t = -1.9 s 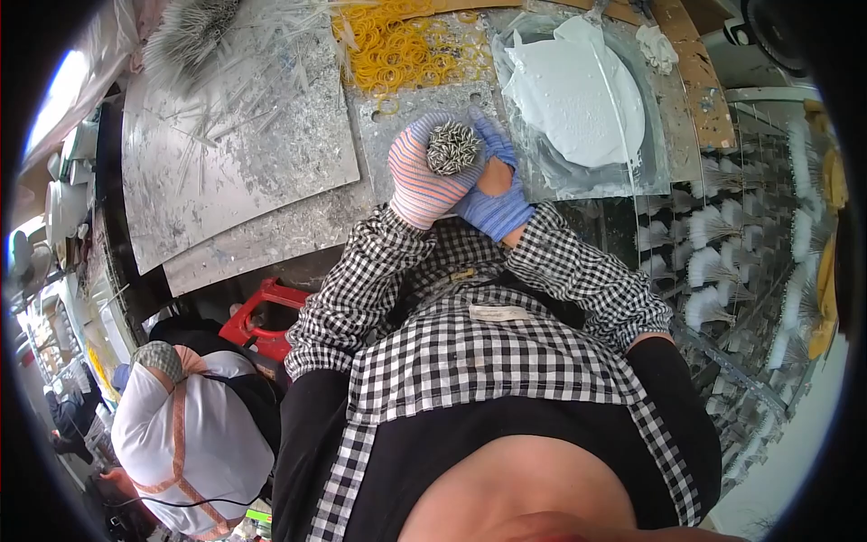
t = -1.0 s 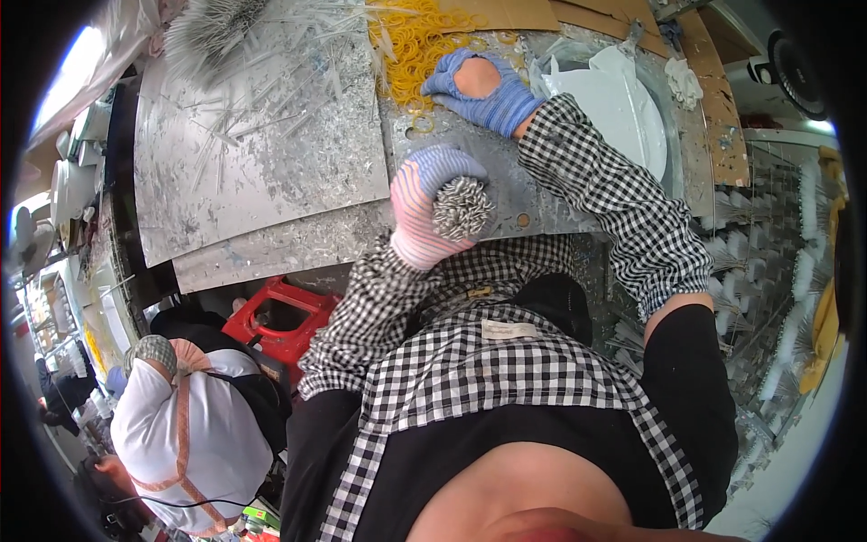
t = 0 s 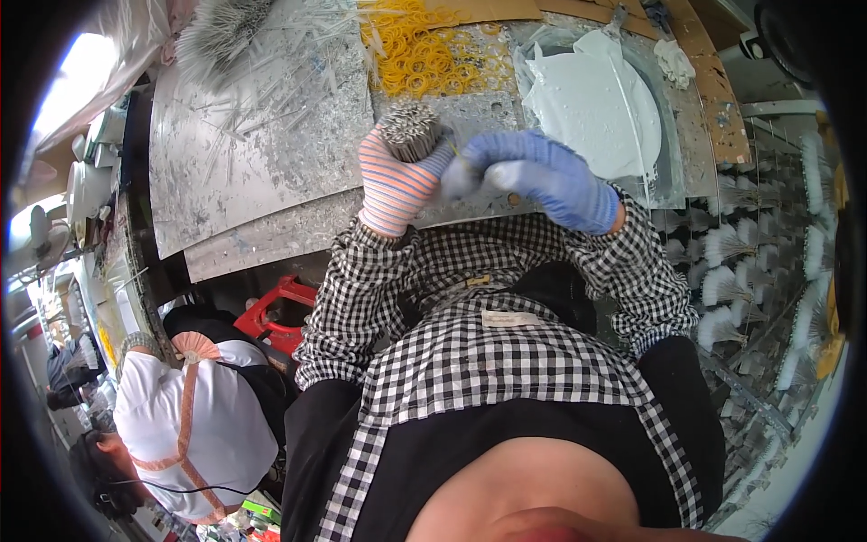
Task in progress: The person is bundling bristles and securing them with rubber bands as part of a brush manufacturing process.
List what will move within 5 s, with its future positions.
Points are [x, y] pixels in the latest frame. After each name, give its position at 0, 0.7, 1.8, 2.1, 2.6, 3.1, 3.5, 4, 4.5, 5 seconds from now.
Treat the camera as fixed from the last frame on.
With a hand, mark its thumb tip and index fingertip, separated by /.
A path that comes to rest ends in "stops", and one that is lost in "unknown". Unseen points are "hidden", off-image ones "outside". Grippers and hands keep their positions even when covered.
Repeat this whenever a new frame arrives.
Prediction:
bundle of grey-white bristles: [410, 133] [480, 202] [461, 138] hidden hidden hidden hidden hidden [608, 115] [609, 116]
yellow rubber band: [457, 153] [507, 129] hidden hidden hidden hidden hidden hidden hidden hidden
left hand: [452, 140]/[441, 125] [511, 223]/[497, 192] [490, 160]/[476, 102] [549, 128]/[546, 78] [539, 140]/[515, 104] [527, 139]/[509, 114] [546, 145]/[530, 113] [665, 118]/[646, 98] [662, 122]/[634, 113] [664, 115]/[637, 106]
right hand: [503, 178]/[458, 169] [504, 81]/[474, 96] [445, 162]/[425, 109] [455, 187]/[446, 97] [437, 165]/[437, 107] [426, 163]/[420, 123] [425, 161]/[423, 125] [573, 110]/[595, 68] [571, 103]/[589, 70] [567, 110]/[587, 68]

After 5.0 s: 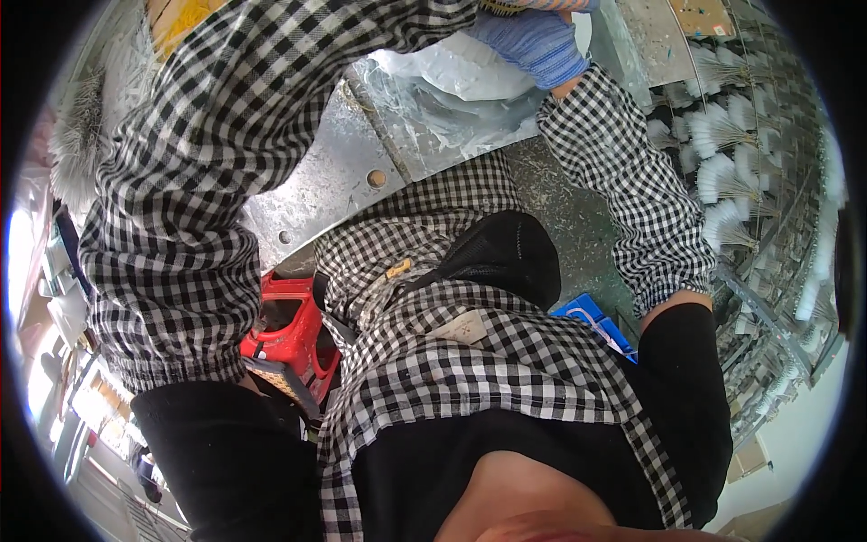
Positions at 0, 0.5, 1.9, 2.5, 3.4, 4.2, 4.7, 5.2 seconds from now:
bundle of grey-white bristles: [501, 7] [506, 5] hidden hidden [278, 144] [321, 142] [302, 133] [284, 115]
left hand: outside outside [592, 3]/outside [589, 11]/outside [323, 166]/[324, 126] [330, 158]/[327, 113] [341, 158]/[332, 111] [340, 169]/[258, 120]
right hand: [439, 19]/outside [442, 5]/outside [438, 14]/outside [455, 35]/outside [409, 269]/[378, 299] [414, 249]/[393, 239] [412, 248]/[389, 238] [414, 248]/[398, 238]

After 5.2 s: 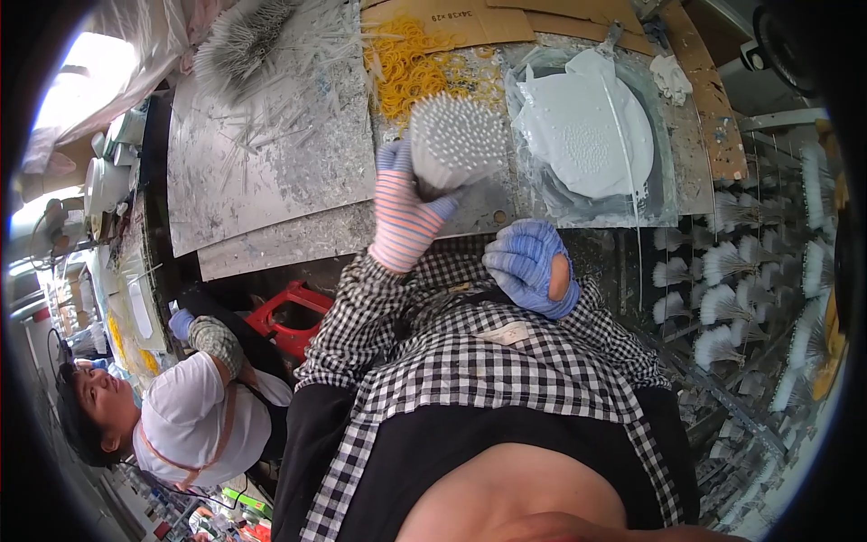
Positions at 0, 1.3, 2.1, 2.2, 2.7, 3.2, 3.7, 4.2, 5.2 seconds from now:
bundle of grey-white bristles: [455, 142] [427, 135] [519, 69] [544, 74] [595, 121] [587, 130] [585, 128] [394, 167] [354, 178]
yellow rubber band: hidden hidden [514, 73] [539, 79] hidden hidden hidden hidden hidden
left hand: [474, 195]/[433, 135] [425, 150]/[447, 114] [544, 113]/[511, 69] [557, 121]/[525, 70] [577, 124]/[607, 96] [573, 130]/[599, 113] [567, 131]/[595, 101] [356, 175]/[388, 152] [308, 203]/[340, 164]
right hand: [498, 271]/[492, 258] [467, 182]/[472, 160] [532, 142]/[533, 117] [545, 140]/[546, 117] [564, 135]/[566, 114] [558, 138]/[566, 120] [562, 141]/[569, 124] [558, 237]/[566, 228] [514, 255]/[516, 244]

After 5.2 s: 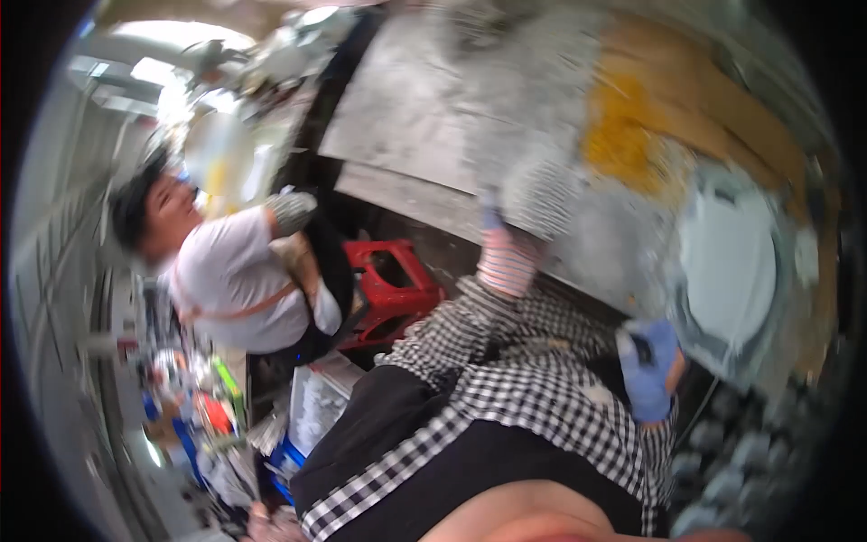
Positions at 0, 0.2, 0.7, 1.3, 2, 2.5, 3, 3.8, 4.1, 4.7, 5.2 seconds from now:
bundle of grey-white bristles: [538, 192] [527, 211] [576, 245] [596, 226] [626, 213] [610, 204] [586, 173] outside outside outside outside
yellow rubber band: hidden [498, 193] [574, 202] [605, 214] [630, 204] [616, 198] [558, 86] outside outside outside outside
left hand: [490, 188]/[530, 174] [504, 184]/[531, 167] [594, 236]/[589, 201] [622, 260]/[623, 197] [634, 252]/[639, 182] [630, 232]/[631, 177] [619, 198]/[613, 150] outside outside outside [542, 3]/outside
right hand: [625, 338]/[633, 330] [626, 327]/[633, 321] [643, 281]/[662, 248] [617, 276]/[633, 232] [633, 251]/[652, 213] [615, 239]/[634, 206] [605, 209]/[614, 173] outside outside outside outside

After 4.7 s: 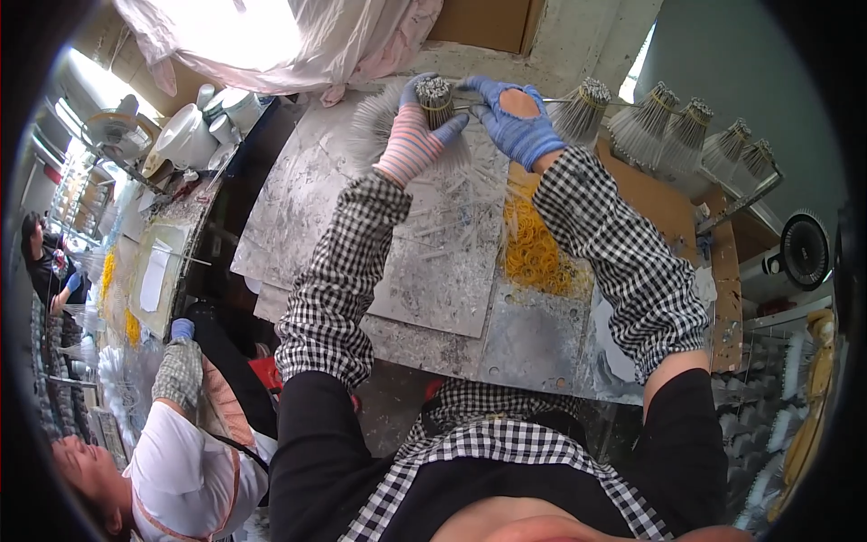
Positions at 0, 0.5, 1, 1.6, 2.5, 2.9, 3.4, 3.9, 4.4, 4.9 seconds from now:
bundle of grey-white bristles: [435, 111] [452, 109] [500, 107] [494, 116] stops
yellow rubber band: [435, 104] [453, 100] hidden hidden hidden hidden hidden hidden hidden hidden
left hand: [468, 119]/[433, 79] [470, 120]/[438, 79] [517, 101]/[489, 67] [445, 313]/[438, 273] [442, 297]/[432, 267] [446, 299]/[435, 267] [447, 302]/[436, 270] stops
right hand: [475, 106]/[462, 88] [493, 101]/[477, 66] [529, 313]/[529, 291] [507, 353]/[508, 341] [502, 338]/[507, 328] [506, 338]/[511, 329] [507, 341]/[513, 332] stops

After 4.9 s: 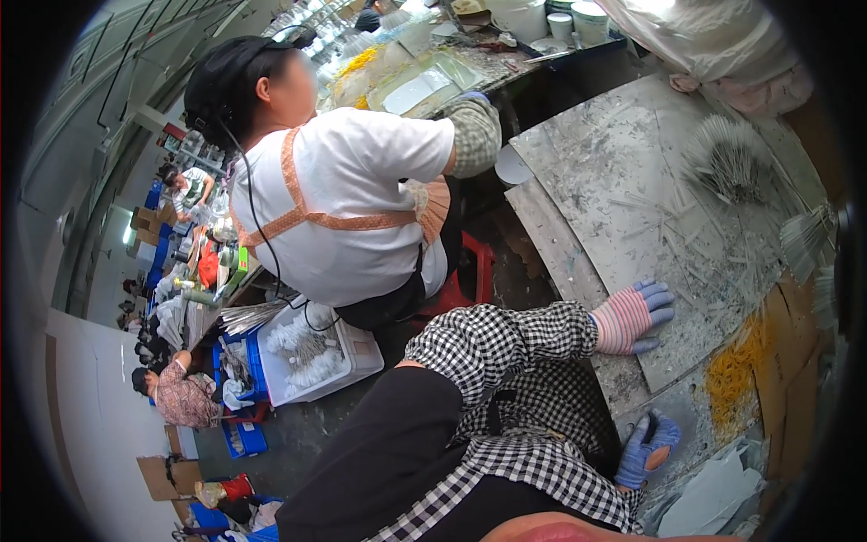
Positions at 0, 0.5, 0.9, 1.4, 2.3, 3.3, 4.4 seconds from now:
small bunch of loose bristles: hidden hidden hidden hidden [632, 188] [652, 379] [682, 408]
left hand: [653, 345]/[670, 311] [653, 343]/[669, 310] [655, 342]/[671, 308] [653, 288]/[662, 265] [626, 197]/[622, 189] [645, 383]/[648, 384] [676, 424]/[683, 419]
right hand: [650, 418]/[657, 416] [645, 420]/[652, 415] [646, 418]/[652, 413] [641, 421]/[648, 414] [637, 418]/[646, 411] [693, 397]/[695, 382] [655, 441]/[665, 440]

